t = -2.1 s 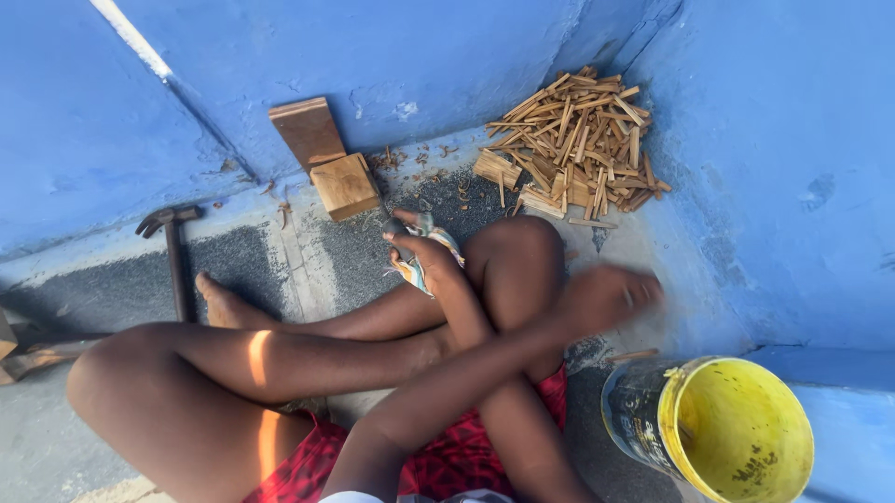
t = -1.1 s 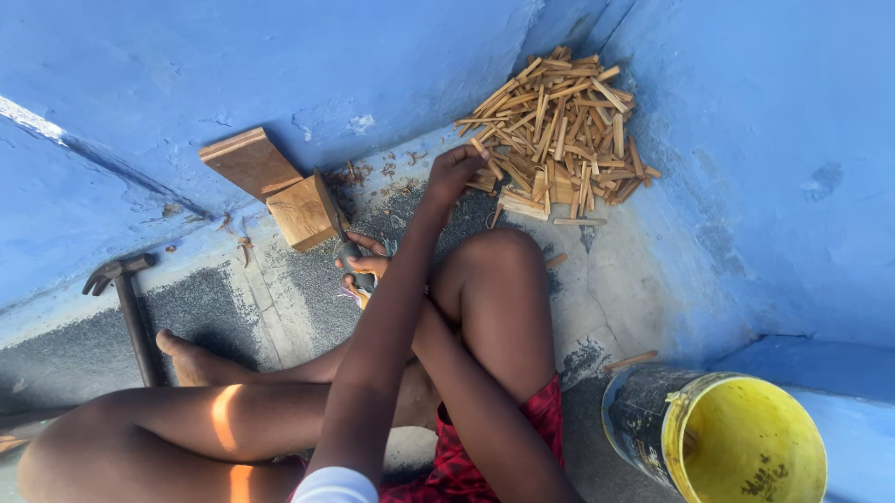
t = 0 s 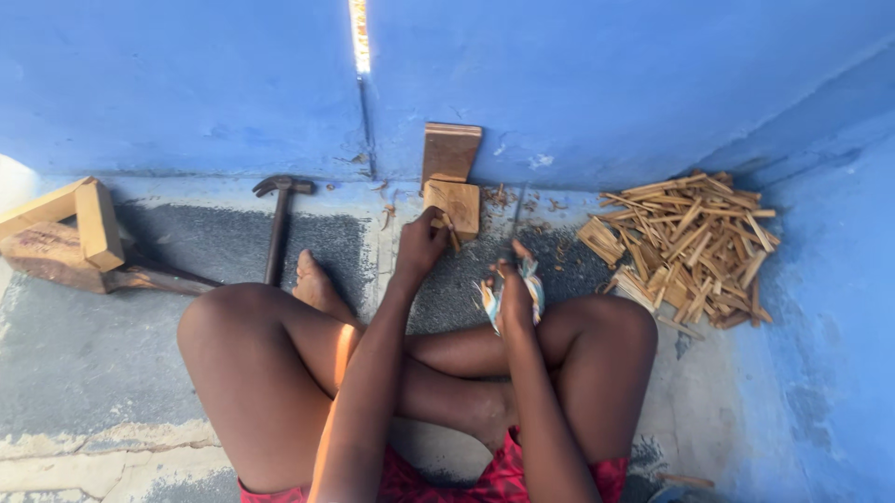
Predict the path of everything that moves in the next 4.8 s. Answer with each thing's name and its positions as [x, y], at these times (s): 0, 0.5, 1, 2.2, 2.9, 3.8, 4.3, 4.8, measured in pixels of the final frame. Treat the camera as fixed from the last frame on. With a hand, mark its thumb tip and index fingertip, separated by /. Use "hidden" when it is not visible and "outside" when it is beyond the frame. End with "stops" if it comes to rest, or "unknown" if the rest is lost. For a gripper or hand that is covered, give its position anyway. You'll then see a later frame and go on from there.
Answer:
flat chisel with cloth-wrapped handle: [510, 246] [491, 240] [477, 242] [509, 244] [495, 257] [474, 267] [471, 258] [472, 252]
thin wooden stick: [452, 232] [445, 212] [446, 217] [458, 202] [455, 195] stops
left hand: [449, 227]/[443, 216] [447, 218]/[442, 206] [446, 223]/[439, 215] [453, 207]/[458, 196] [452, 217]/[443, 203] stops
right hand: [501, 259]/[511, 242] [484, 260]/[494, 241] [477, 251]/[482, 228] [496, 266]/[506, 245] [491, 284]/[489, 254] [472, 292]/[471, 263] [467, 284]/[465, 254] [469, 275]/[466, 251]

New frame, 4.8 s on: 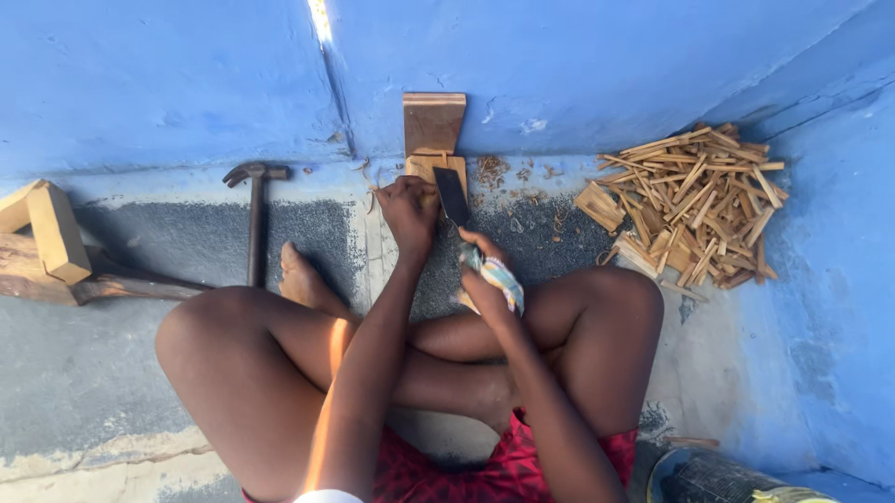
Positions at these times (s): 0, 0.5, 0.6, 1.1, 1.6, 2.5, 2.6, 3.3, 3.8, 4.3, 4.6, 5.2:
right hand: [462, 257]/[458, 232] [461, 262]/[461, 238] [464, 270]/[461, 243] [468, 268]/[465, 244] [477, 257]/[475, 234] [472, 272]/[467, 244] [473, 273]/[467, 245] [463, 274]/[461, 249] [451, 256]/[453, 233] [451, 272]/[452, 247] [451, 268]/[452, 245] [452, 252]/[452, 230]

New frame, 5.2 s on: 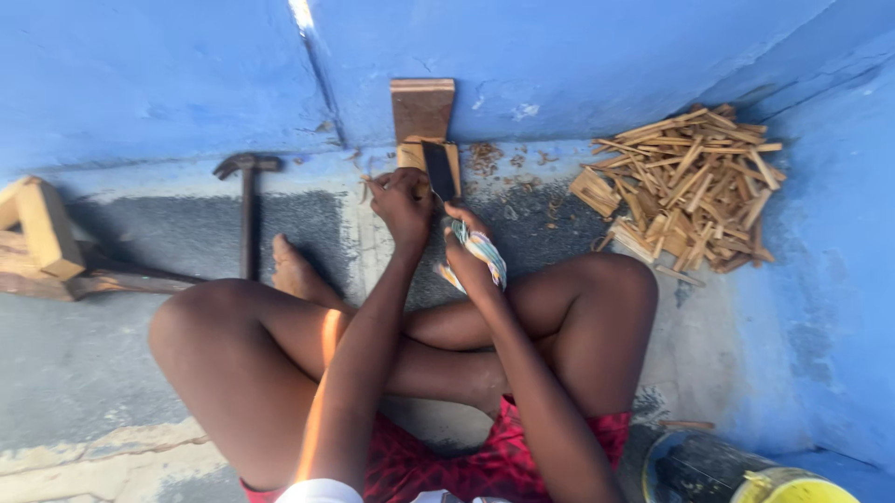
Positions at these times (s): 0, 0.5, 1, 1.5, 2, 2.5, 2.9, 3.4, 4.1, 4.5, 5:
flat chisel with cloth-wrapped handle: [447, 207] [452, 216] [497, 213] [463, 232] [455, 239] [450, 228] [449, 210] [447, 212] [449, 225] [451, 212] [456, 223]
right hand: [446, 235]/[446, 214] [453, 240]/[451, 218] [492, 225]/[493, 206] [466, 252]/[460, 228] [457, 260]/[451, 235] [451, 251]/[446, 228] [446, 230]/[444, 208] [445, 232]/[442, 211] [451, 244]/[445, 223] [452, 233]/[448, 214] [457, 243]/[454, 224]

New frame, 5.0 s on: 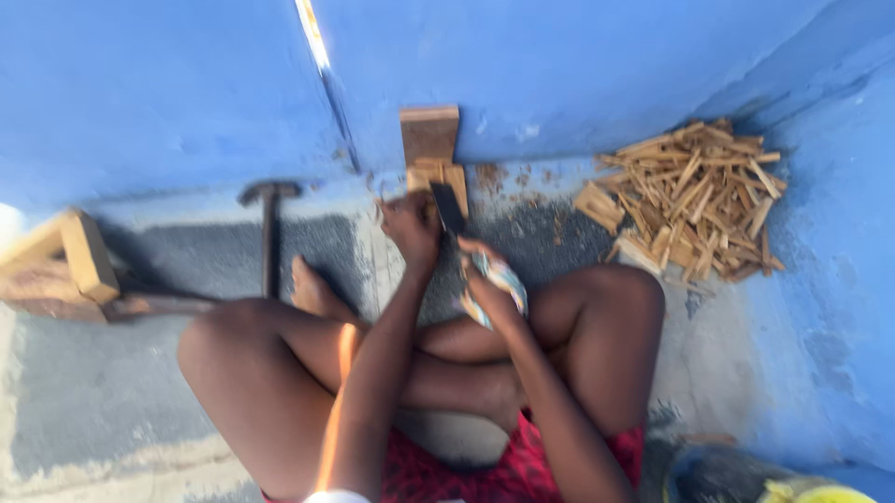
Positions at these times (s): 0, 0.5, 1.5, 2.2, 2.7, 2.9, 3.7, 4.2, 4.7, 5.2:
flat chisel with cloth-wrapped handle: [460, 242] [457, 238] [477, 237] [474, 243] [459, 250] [459, 250] [457, 241] [457, 237] [455, 240] [454, 217]
right hand: [461, 261]/[458, 243] [459, 255]/[456, 239] [476, 272]/[477, 238] [476, 276]/[473, 240] [461, 285]/[458, 250] [462, 275]/[460, 250] [457, 263]/[454, 242] [459, 262]/[458, 241] [454, 262]/[453, 241] [455, 239]/[453, 221]

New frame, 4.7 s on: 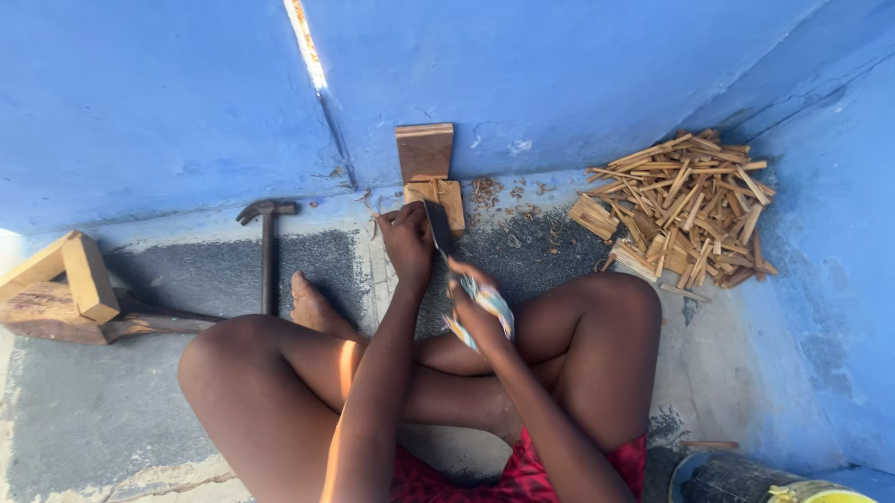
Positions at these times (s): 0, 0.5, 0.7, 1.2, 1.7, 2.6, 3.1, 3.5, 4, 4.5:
flat chisel with cloth-wrapped handle: [449, 260] [447, 237] [467, 246] [489, 253] [481, 255] [467, 259] [441, 268] [431, 268] [452, 260] [485, 258]
thin wooden stick: [436, 196] [436, 200] [437, 201] [437, 206] [584, 223] hidden hidden hidden hidden hidden
thin wooden stick: hidden hidden hidden hidden hidden hidden hidden [654, 182] [683, 185] [422, 208]
left hand: [431, 225]/[427, 210] [434, 229]/[431, 218] [438, 224]/[433, 215] [438, 214]/[428, 210] [577, 248]/[582, 239] [777, 433]/[782, 407] [664, 213]/[655, 211] [661, 219]/[648, 209] [656, 203]/[662, 197] [425, 215]/[413, 216]
right hand: [449, 281]/[447, 260] [448, 259]/[446, 241] [468, 261]/[468, 242] [488, 271]/[490, 252] [472, 268]/[474, 253] [454, 285]/[456, 259] [494, 292]/[498, 268] [511, 287]/[515, 264] [489, 289]/[492, 265] [484, 275]/[487, 256]

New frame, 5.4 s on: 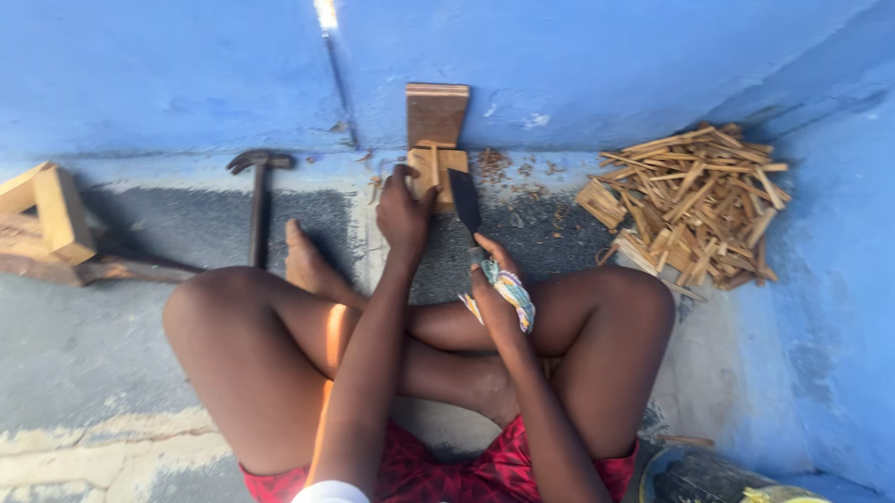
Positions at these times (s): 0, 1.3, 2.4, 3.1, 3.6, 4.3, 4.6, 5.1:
flat chisel with cloth-wrapped handle: [474, 238] [456, 245] [455, 240] [454, 221] [467, 221] [483, 241] [480, 245] [473, 248]
left hand: [437, 187]/[415, 175] [452, 230]/[453, 191] [462, 229]/[459, 185] [442, 223]/[451, 183] [450, 227]/[451, 168] [452, 206]/[443, 171] [445, 198]/[440, 168] [439, 208]/[435, 163]
right hand: [474, 263]/[476, 235] [460, 261]/[461, 241] [453, 265]/[456, 244] [451, 258]/[457, 232] [469, 243]/[474, 225] [487, 256]/[484, 236] [480, 264]/[476, 243] [476, 268]/[470, 250]

